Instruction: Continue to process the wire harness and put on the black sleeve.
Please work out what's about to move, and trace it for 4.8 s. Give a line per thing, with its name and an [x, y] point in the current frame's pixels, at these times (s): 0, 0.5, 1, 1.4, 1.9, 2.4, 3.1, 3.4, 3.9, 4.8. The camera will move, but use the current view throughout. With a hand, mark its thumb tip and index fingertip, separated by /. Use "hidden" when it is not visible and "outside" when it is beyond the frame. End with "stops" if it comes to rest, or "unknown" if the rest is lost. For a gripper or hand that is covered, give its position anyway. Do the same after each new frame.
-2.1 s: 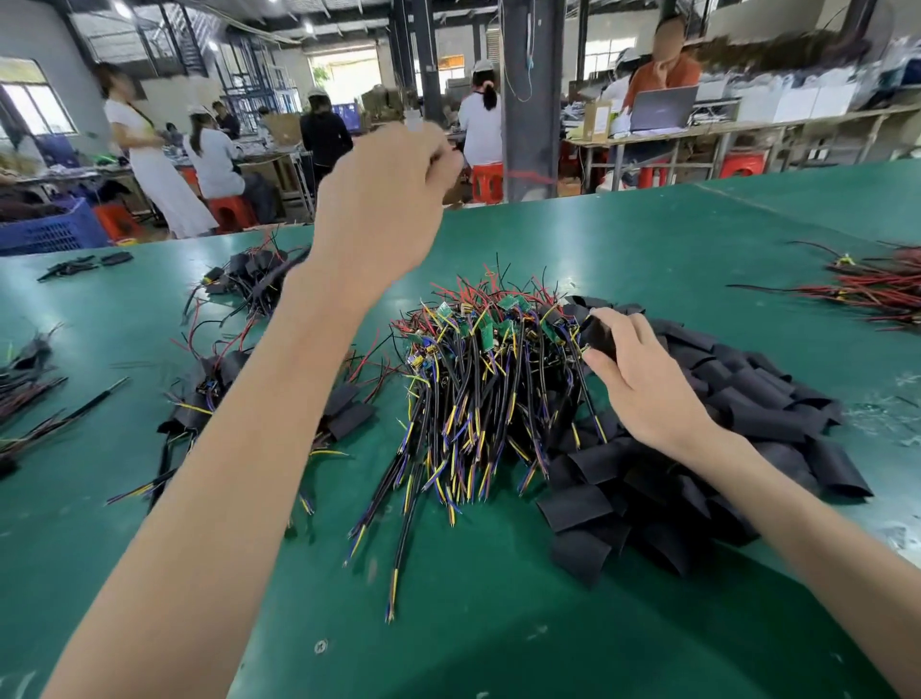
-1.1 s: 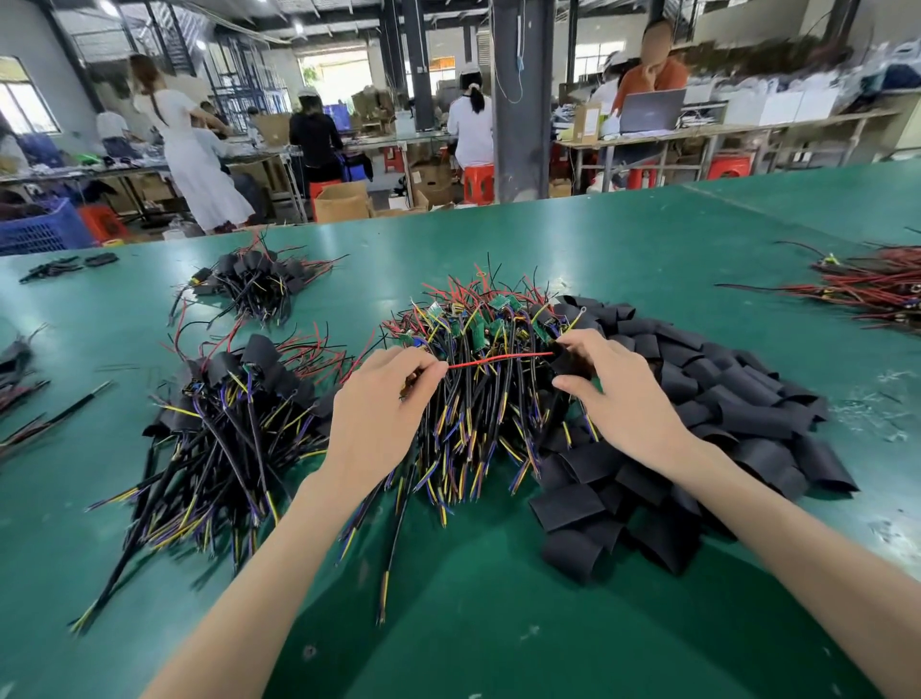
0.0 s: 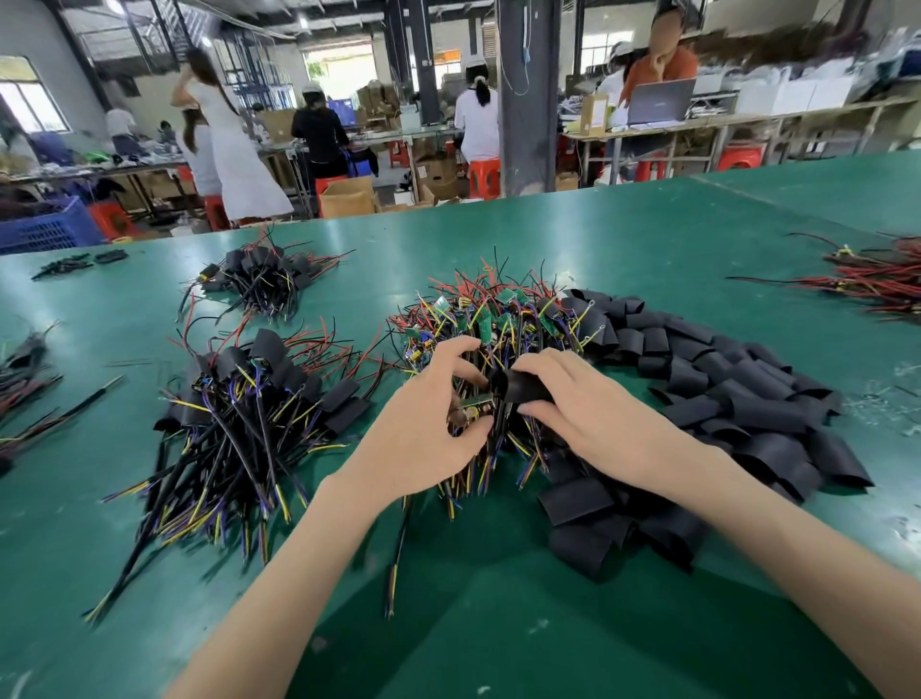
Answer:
wire harness with small circuit board: [468, 408] [489, 378] [494, 392] [493, 388] [493, 392] [257, 229] hidden hidden hidden hidden
black heat-shrink sleeve: [524, 388] [538, 377] [525, 392] [521, 396] [522, 397] [271, 211] hidden hidden hidden hidden
left hand: [488, 421]/[483, 345] [471, 379]/[468, 385] [481, 390]/[476, 406] [485, 391]/[484, 394] [487, 397]/[494, 386] [230, 240]/[219, 192] [265, 364]/[294, 355] [278, 366]/[291, 361] [330, 324]/[332, 304] [438, 299]/[436, 304]
right hand: [521, 406]/[514, 367] [528, 394]/[522, 352] [523, 411]/[513, 370] [518, 415]/[510, 377] [512, 410]/[507, 369] [619, 358]/[623, 329] [621, 367]/[630, 352] [630, 368]/[636, 355] [653, 349]/[636, 303] [623, 343]/[609, 312]

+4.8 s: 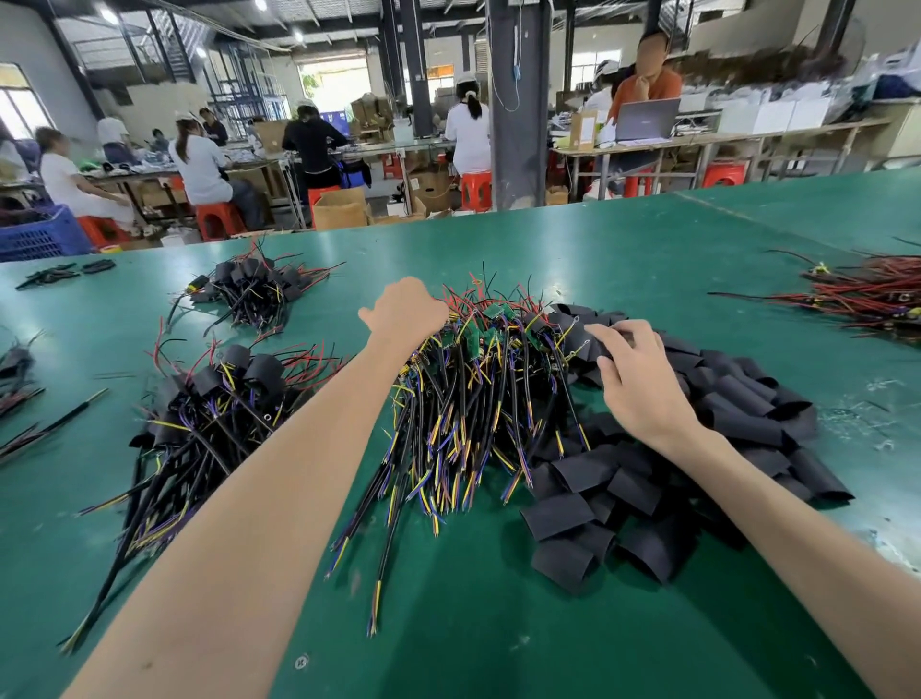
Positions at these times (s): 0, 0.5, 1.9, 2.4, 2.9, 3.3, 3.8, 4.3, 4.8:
wire harness with small circuit board: [439, 320] [439, 310] [416, 344] [425, 401] [443, 378] [446, 379] [455, 386] [461, 401] [475, 410]
black heat-shrink sleeve: [604, 347] [603, 348] [586, 347] [583, 355] [564, 366] [545, 386] [534, 390] [541, 376] [496, 401]
left hand: [425, 314]/[424, 319] [446, 288]/[443, 281] [418, 344]/[404, 355] [396, 399]/[418, 395] [407, 405]/[442, 350] [436, 386]/[444, 378] [445, 393]/[451, 387] [451, 401]/[454, 398] [486, 432]/[488, 376]
right hand: [607, 359]/[593, 328] [605, 358]/[591, 326] [583, 358]/[570, 329] [577, 367]/[566, 336] [552, 385]/[546, 339] [539, 403]/[526, 367] [524, 406]/[513, 365] [536, 392]/[519, 349] [511, 424]/[483, 362]

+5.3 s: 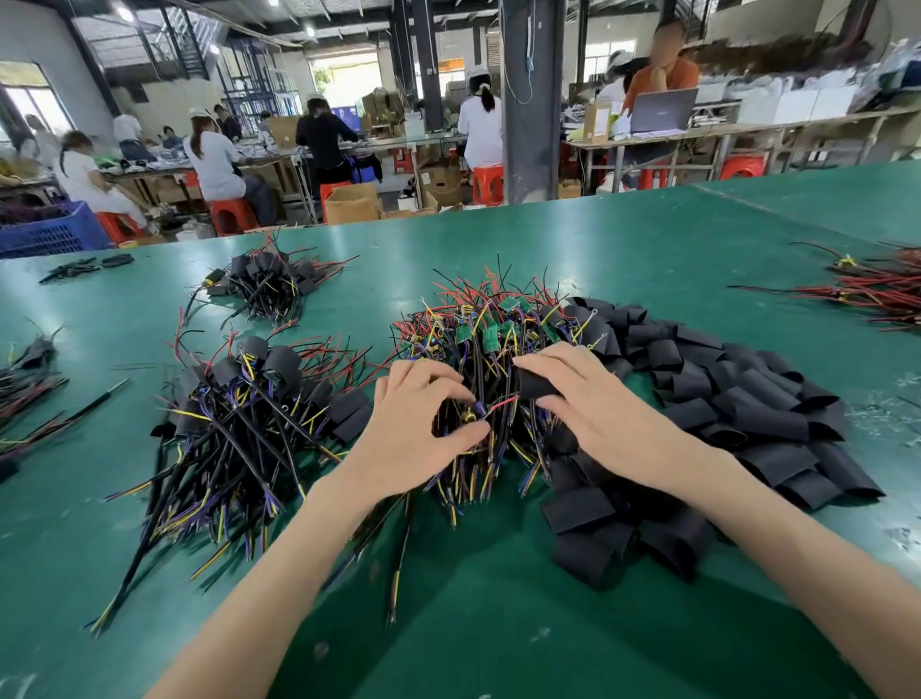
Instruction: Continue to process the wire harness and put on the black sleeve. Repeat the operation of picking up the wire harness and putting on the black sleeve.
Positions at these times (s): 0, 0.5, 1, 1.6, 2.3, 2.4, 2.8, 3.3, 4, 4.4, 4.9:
wire harness with small circuit board: [475, 412] [478, 372] [494, 392] [491, 412] [494, 407] [493, 406] [494, 406] [493, 397] [493, 410] [498, 405] [509, 400]
black heat-shrink sleeve: [534, 383] [546, 364] [529, 390] [517, 413] [517, 405] [516, 405] [514, 405] [514, 400] [512, 409] [523, 405] [532, 398]
left hand: [484, 424]/[475, 396] [471, 393]/[460, 377] [476, 395]/[479, 392] [485, 408]/[485, 402] [486, 399]/[484, 395] [484, 397]/[483, 396] [490, 396]/[488, 394] [483, 388]/[480, 395] [493, 401]/[487, 410] [492, 409]/[490, 411] [500, 407]/[503, 405]
right hand: [541, 399]/[517, 361] [543, 379]/[523, 343] [530, 402]/[507, 364] [517, 425]/[498, 387] [516, 417]/[502, 374] [514, 418]/[503, 376] [513, 418]/[502, 376] [506, 417]/[495, 370] [504, 428]/[495, 389] [512, 417]/[500, 386] [517, 408]/[502, 378]

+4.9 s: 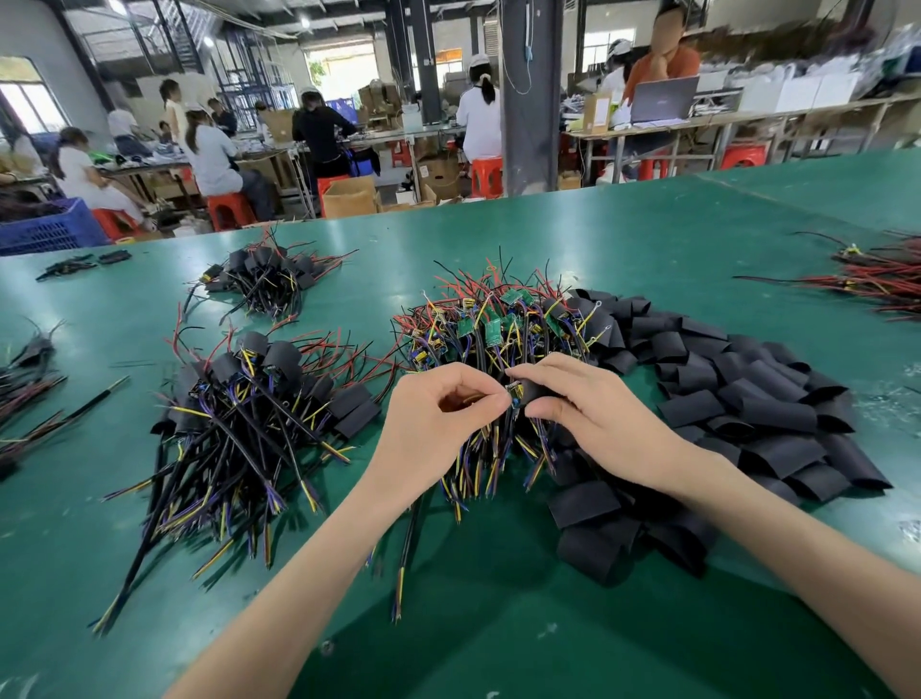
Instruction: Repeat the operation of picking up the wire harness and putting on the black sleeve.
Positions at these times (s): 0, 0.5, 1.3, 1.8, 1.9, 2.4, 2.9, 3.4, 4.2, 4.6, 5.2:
wire harness with small circuit board: [514, 393] [514, 393] [509, 388] [511, 391] [509, 391] [516, 398] [515, 389] [504, 389] [309, 293] [229, 368] hidden
black heat-shrink sleeve: [537, 392] [540, 388] [533, 389] [538, 392] [538, 392] [542, 397] [542, 389] [531, 400] [328, 275] [234, 344] hidden
left hand: [505, 401]/[507, 399] [499, 392]/[500, 393] [490, 385]/[495, 385] [496, 392]/[496, 393] [493, 392]/[494, 395] [499, 398]/[505, 397] [493, 380]/[487, 362] [503, 390]/[498, 378] [333, 286]/[311, 274] [245, 354]/[206, 366] [354, 290]/[361, 277]
right hand: [522, 402]/[506, 371] [523, 411]/[511, 382] [530, 392]/[519, 378] [513, 406]/[512, 378] [514, 408]/[509, 374] [517, 410]/[504, 376] [520, 403]/[510, 363] [508, 413]/[499, 377] [610, 365]/[629, 363] [619, 409]/[642, 399] [619, 365]/[639, 355]

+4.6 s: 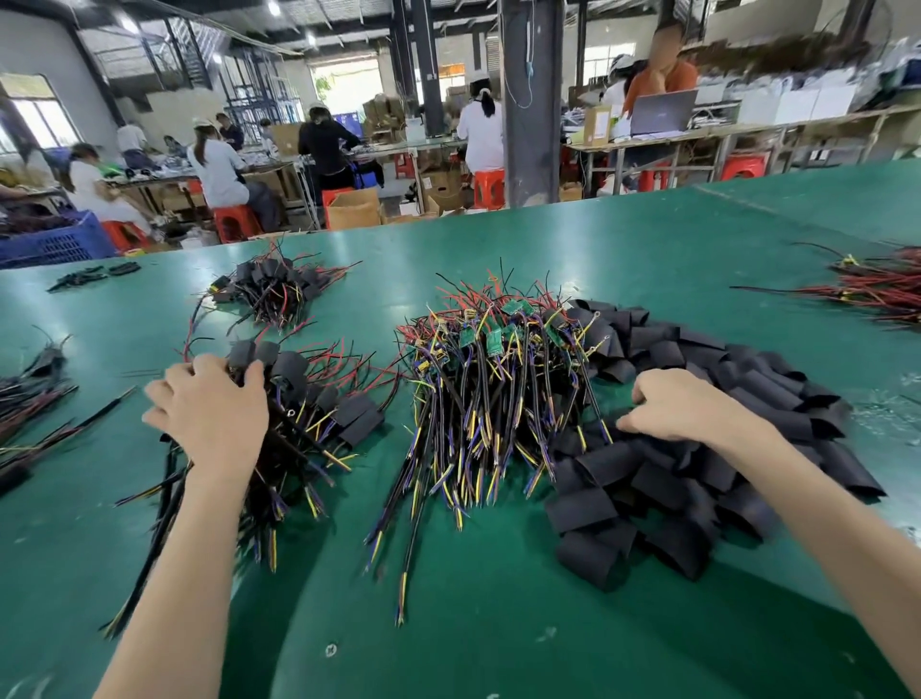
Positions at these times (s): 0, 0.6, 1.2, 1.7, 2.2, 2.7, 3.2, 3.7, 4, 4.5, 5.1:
wire harness with small circuit board: hidden hidden [480, 318] [390, 182] [437, 352] [447, 378] [447, 386] [484, 391] [495, 395] [501, 403] [499, 405]
black heat-shrink sleeve: hidden [623, 369] [605, 368] [606, 363] [599, 363] [580, 366] [578, 363] [535, 390] [533, 392] [532, 400] [527, 404]
left hand: [252, 364]/[215, 376] [359, 302]/[366, 290] [461, 306]/[461, 306] [401, 148]/[421, 136] [428, 350]/[432, 354] [437, 372]/[444, 379] [437, 382]/[442, 386] [455, 412]/[477, 365] [469, 406]/[483, 381] [461, 409]/[493, 385] [491, 413]/[493, 386]
right hand: [618, 418]/[641, 408] [618, 374]/[637, 365] [598, 379]/[609, 351] [595, 374]/[602, 345] [589, 378]/[589, 340] [574, 384]/[566, 343] [573, 381]/[562, 340] [543, 405]/[526, 365] [539, 412]/[519, 369] [536, 419]/[514, 377] [534, 418]/[516, 380]

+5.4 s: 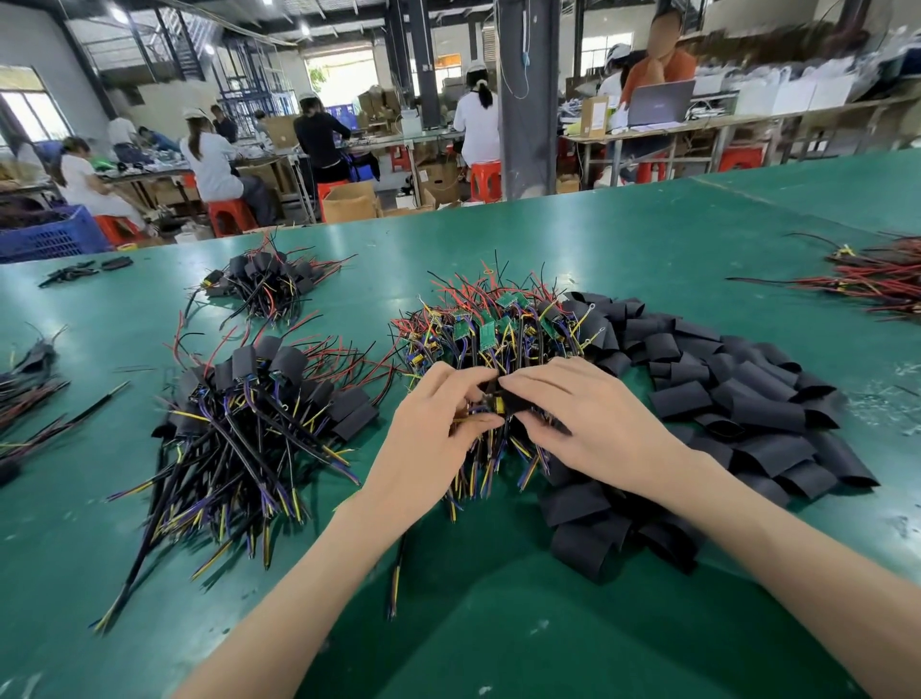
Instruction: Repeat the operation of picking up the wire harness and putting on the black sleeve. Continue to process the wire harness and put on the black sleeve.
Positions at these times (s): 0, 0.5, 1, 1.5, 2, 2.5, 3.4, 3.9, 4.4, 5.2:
black heat-shrink sleeve: [521, 402] [530, 400] [533, 406] [530, 410] [513, 393] [518, 389] [509, 387] [507, 392] [509, 395] [516, 409]
left hand: [494, 414]/[492, 373] [499, 410]/[494, 368] [498, 412]/[502, 372] [501, 412]/[506, 375] [476, 401]/[483, 393] [484, 403]/[484, 393] [472, 394]/[477, 392] [475, 397]/[483, 398] [480, 407]/[482, 407] [483, 402]/[490, 413]
right hand: [522, 412]/[507, 380] [520, 420]/[510, 364] [509, 419]/[496, 358] [504, 421]/[491, 367] [528, 407]/[522, 392] [523, 404]/[513, 388] [539, 394]/[527, 394] [529, 403]/[527, 399] [529, 381]/[526, 393] [503, 422]/[499, 386]

